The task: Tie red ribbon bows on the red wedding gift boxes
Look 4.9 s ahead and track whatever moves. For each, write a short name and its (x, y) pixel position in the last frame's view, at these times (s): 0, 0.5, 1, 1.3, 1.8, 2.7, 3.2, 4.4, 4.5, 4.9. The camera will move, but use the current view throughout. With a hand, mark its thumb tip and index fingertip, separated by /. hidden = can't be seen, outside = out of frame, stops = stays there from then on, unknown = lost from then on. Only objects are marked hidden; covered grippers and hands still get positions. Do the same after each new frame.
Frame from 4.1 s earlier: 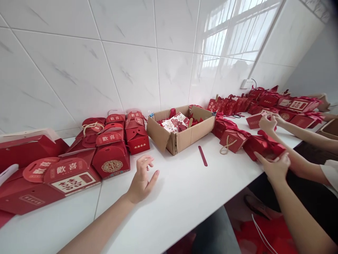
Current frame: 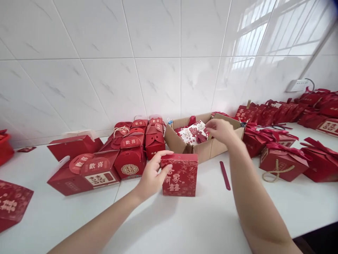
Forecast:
red floral gift box: (180, 175) (184, 172) (185, 172) (183, 172) (176, 172) (174, 180) (166, 188) (162, 192) (162, 193) (178, 183)
dark red strap with flower-shaped end: hidden (200, 137) (204, 123) (202, 121) (196, 118) (172, 153) (172, 173) (173, 177) (173, 174) (181, 154)
left hand: (173, 163)/(172, 152) (174, 171)/(171, 156) (174, 170)/(171, 155) (174, 169)/(172, 153) (170, 163)/(173, 155) (175, 165)/(176, 164) (157, 166)/(168, 162) (167, 167)/(173, 172) (167, 164)/(173, 165) (181, 178)/(180, 175)
right hand: (209, 128)/(206, 128) (204, 136)/(202, 130) (204, 122)/(203, 120) (202, 117)/(203, 117) (196, 119)/(196, 113) (176, 156)/(174, 156) (183, 172)/(170, 178) (181, 174)/(172, 180) (181, 172)/(172, 176) (187, 159)/(183, 159)

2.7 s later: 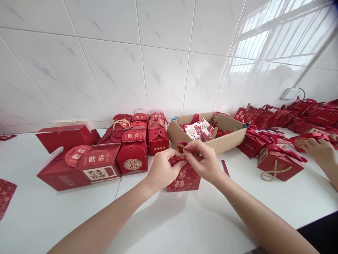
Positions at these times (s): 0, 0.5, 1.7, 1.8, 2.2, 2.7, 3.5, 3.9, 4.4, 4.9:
red floral gift box: (184, 176) (181, 183) (178, 188) (178, 188) (189, 179) (188, 175) (187, 177) (186, 177) (188, 179) (191, 170)
dark red strap with flower-shaped end: (183, 148) (187, 169) (189, 172) (189, 169) (194, 149) (196, 155) (189, 160) (189, 159) (195, 161) (202, 158)
left hand: (184, 161)/(185, 160) (173, 160)/(185, 157) (182, 161)/(188, 168) (183, 158)/(189, 160) (193, 174)/(191, 171) (189, 161)/(187, 162) (188, 162)/(188, 163) (187, 162)/(189, 163) (194, 169)/(191, 167) (188, 169)/(189, 170)
right hand: (187, 152)/(186, 151) (197, 167)/(187, 174) (196, 169)/(191, 175) (196, 168)/(190, 172) (199, 155)/(197, 154) (205, 159)/(200, 162) (199, 163)/(195, 165) (199, 162)/(195, 164) (196, 165)/(199, 164) (207, 146)/(208, 159)

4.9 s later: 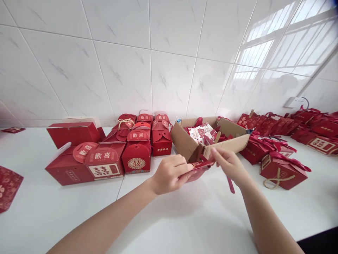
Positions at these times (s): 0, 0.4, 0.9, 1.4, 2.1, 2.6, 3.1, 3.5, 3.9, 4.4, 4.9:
dark red strap with flower-shaped end: (206, 161) (207, 161) (216, 158) (211, 157) (206, 170) (207, 171) (209, 176) (206, 169) (206, 168) stops
left hand: (193, 171)/(193, 172) (194, 173)/(194, 174) (195, 172)/(192, 175) (196, 175)/(193, 180) (197, 175)/(194, 180) (197, 175)/(193, 180) (199, 175)/(197, 173) (196, 173)/(197, 170) (196, 174)/(197, 170) (197, 174)/(197, 171) (195, 171)/(195, 168)
right hand: (211, 149)/(212, 162) (206, 158)/(206, 157) (222, 151)/(223, 150) (216, 156)/(217, 148) (203, 167)/(202, 166) (204, 169)/(204, 168) (207, 174)/(205, 175) (203, 175)/(197, 166) (199, 174)/(196, 166) (199, 174)/(197, 169) (197, 173)/(197, 171)

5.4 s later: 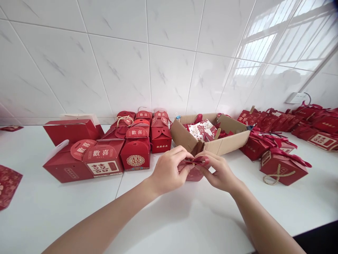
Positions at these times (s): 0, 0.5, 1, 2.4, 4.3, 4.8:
red floral gift box: (192, 171) (192, 176) (193, 176) (189, 184) (264, 160) (266, 161)
dark red strap with flower-shaped end: (201, 161) (200, 159) (198, 154) (203, 154) (269, 143) (271, 143)
left hand: (191, 165)/(195, 162) (191, 161)/(194, 160) (192, 165)/(184, 149) (191, 173)/(184, 159) unknown
right hand: (199, 167)/(195, 166) (198, 165)/(195, 164) (193, 164)/(193, 158) (198, 164)/(199, 159) (259, 176)/(276, 171) (260, 175)/(276, 172)

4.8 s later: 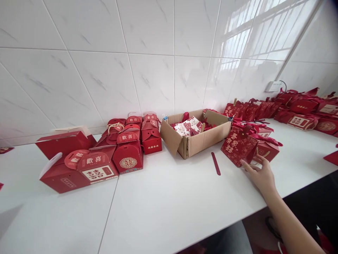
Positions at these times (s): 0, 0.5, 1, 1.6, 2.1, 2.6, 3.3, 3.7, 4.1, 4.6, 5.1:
red floral gift box: (239, 147) (230, 140) stops
red floral gift box: hidden (145, 176) (172, 168) stops
dark red strap with flower-shaped end: hidden hidden hidden hidden hidden hidden hidden hidden (188, 128) (191, 111) (173, 118)
plain dark red strap: hidden hidden hidden (187, 115) (172, 123) (168, 128) (166, 132) (165, 132) (163, 132) hidden hidden
bunch of white and red printed tags: (189, 127) (189, 127) (189, 127) (189, 127) (189, 127) (184, 129) (180, 130) (179, 130) (175, 129) stops
right hand: (241, 160)/(255, 155) (219, 126)/(217, 127) (194, 124)/(197, 126) (191, 106)/(191, 112) (207, 137)/(205, 139) (193, 137)/(202, 143) (189, 141)/(188, 138) (187, 140)/(188, 139) (192, 130)/(187, 129) (194, 108)/(194, 106) (180, 122)/(175, 116)

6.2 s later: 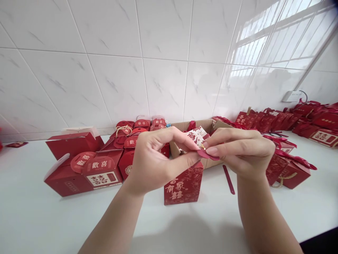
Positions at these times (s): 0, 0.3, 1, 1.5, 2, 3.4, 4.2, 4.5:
red floral gift box: (183, 184) (183, 184) (183, 184) (183, 184) (183, 184) (184, 188) (185, 197) (182, 192)
dark red strap with flower-shaped end: (204, 153) (204, 158) (190, 154) (190, 157) (192, 154) (187, 172) (190, 183) (188, 171)
left hand: (201, 153)/(198, 154) (204, 161)/(190, 152) (191, 148)/(193, 147) (188, 152)/(188, 156) (192, 146)/(190, 150) (184, 175)/(182, 174) (192, 187)/(182, 186) (187, 177)/(179, 178)
right hand: (212, 149)/(209, 158) (215, 154)/(211, 167) (201, 146)/(190, 158) (200, 150)/(192, 161) (202, 147)/(193, 155) (196, 175)/(193, 177) (193, 185)/(197, 178) (191, 201)/(192, 161)

